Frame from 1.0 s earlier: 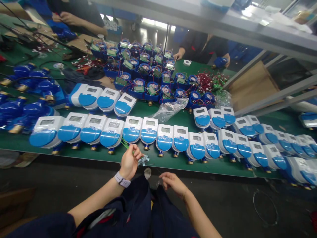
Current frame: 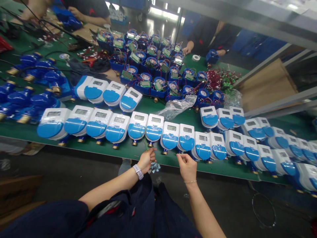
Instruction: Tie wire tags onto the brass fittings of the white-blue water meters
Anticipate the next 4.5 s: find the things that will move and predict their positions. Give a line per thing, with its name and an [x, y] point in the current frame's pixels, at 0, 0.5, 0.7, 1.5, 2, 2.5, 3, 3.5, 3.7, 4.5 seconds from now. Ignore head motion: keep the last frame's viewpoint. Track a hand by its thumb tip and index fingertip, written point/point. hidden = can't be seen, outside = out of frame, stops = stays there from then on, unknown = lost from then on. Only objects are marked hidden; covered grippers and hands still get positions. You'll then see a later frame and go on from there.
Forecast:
bunch of green wire tags with pale blue seals: [155, 167] [156, 166] [156, 165] [149, 171] [151, 175] [155, 178] stops
single wire tag with pale blue seal: [181, 160] [173, 155] [168, 153] [171, 165] [166, 171] stops
left hand: [154, 147]/[156, 150] [160, 148]/[160, 148] [164, 149]/[163, 149] [163, 157]/[160, 158] [166, 163]/[164, 164] stops
right hand: [178, 155]/[178, 158] [172, 152]/[173, 155] [168, 149]/[168, 153] [170, 161]/[170, 164] [166, 173]/[165, 166] [162, 170]/[165, 170] stops

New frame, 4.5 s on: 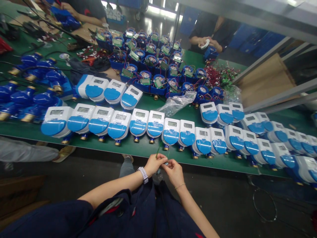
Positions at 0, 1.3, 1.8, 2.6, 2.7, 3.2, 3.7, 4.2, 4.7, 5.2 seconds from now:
bunch of green wire tags with pale blue seals: [158, 173] [158, 177] [154, 179] [154, 177] [155, 177] [154, 169] [154, 167] [151, 165] [143, 153] [149, 161]
single wire tag with pale blue seal: [166, 163] [164, 163] [165, 161] [166, 160] [166, 160] [165, 153] [165, 150] [167, 149] [168, 151] [169, 147]
left hand: [168, 158]/[166, 159] [165, 157]/[162, 158] [165, 159]/[161, 163] [164, 160]/[160, 163] [165, 160]/[161, 163] [169, 155]/[164, 158] [168, 152]/[162, 154] [168, 153]/[164, 156] [168, 150]/[165, 154] [169, 151]/[166, 154]
right hand: [163, 164]/[165, 164] [165, 162]/[165, 161] [166, 162]/[168, 159] [168, 163]/[169, 161] [167, 159]/[168, 161] [168, 151]/[168, 159] [167, 150]/[166, 156] [169, 147]/[168, 155] stops

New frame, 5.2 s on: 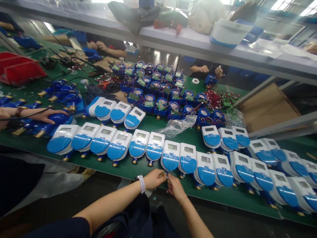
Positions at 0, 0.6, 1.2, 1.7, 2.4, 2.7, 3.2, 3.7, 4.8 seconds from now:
bunch of green wire tags with pale blue seals: [145, 188] [150, 188] [151, 189] [150, 189] [148, 187] [133, 180] [127, 177] [132, 177] [139, 175]
single wire tag with pale blue seal: hidden hidden hidden hidden hidden [145, 208] [147, 203] [160, 174] [159, 170]
left hand: [167, 178]/[164, 181] [168, 174]/[164, 180] [167, 173]/[164, 177] [168, 173]/[164, 174] [148, 164]/[149, 170] [131, 160]/[132, 167] [130, 157]/[129, 164] [139, 163]/[140, 164] [145, 158]/[147, 162]
right hand: [169, 174]/[167, 182] [168, 174]/[167, 181] [167, 174]/[166, 180] [168, 168]/[167, 179] [146, 196]/[145, 188] [143, 197]/[145, 196] [141, 182]/[144, 185] [158, 169]/[161, 175] [160, 167]/[161, 173]

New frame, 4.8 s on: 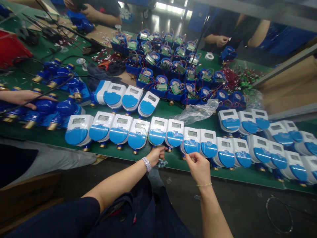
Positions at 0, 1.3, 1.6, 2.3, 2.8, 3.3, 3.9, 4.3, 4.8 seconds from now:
bunch of green wire tags with pale blue seals: [162, 161] [163, 162] [163, 163] [156, 173] [160, 169] [160, 169] [160, 169] [158, 171] [154, 178]
single wire tag with pale blue seal: [186, 157] [183, 154] [172, 150] [168, 165] stops
left hand: [165, 146]/[167, 149] [168, 147]/[168, 147] [170, 148]/[170, 148] [169, 160]/[165, 162] [171, 157]/[169, 157] [170, 157]/[168, 158] [170, 158]/[168, 158] [170, 157]/[167, 158] [170, 161]/[165, 167]
right hand: [187, 154]/[188, 160] [184, 151]/[184, 156] [175, 149]/[174, 152] [172, 165]/[171, 164] [168, 167]/[168, 163] [168, 167]/[167, 163] [168, 167]/[168, 163] stops

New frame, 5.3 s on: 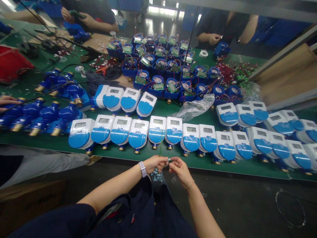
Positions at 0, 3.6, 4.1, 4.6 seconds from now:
bunch of green wire tags with pale blue seals: [157, 175] [164, 160] [165, 160] [160, 162]
single wire tag with pale blue seal: [169, 160] [172, 149] [172, 148] [170, 146]
left hand: [169, 158]/[167, 164] [172, 148]/[169, 151] stops

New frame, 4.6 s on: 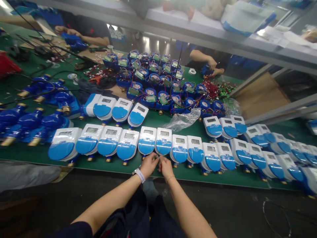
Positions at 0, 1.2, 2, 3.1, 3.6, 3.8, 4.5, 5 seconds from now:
bunch of green wire tags with pale blue seals: [149, 175] [142, 183] [136, 177] [122, 184] [136, 179] [137, 177] [139, 173] [138, 172]
single wire tag with pale blue seal: hidden hidden [155, 198] [164, 195] [162, 187] [161, 184] [163, 181] [150, 163]
left hand: [160, 159]/[158, 160] [139, 160]/[143, 164] [137, 157]/[140, 158] [124, 164]/[126, 165] [137, 160]/[140, 159] [139, 158]/[140, 157] [141, 156]/[142, 155] [142, 156]/[144, 155]

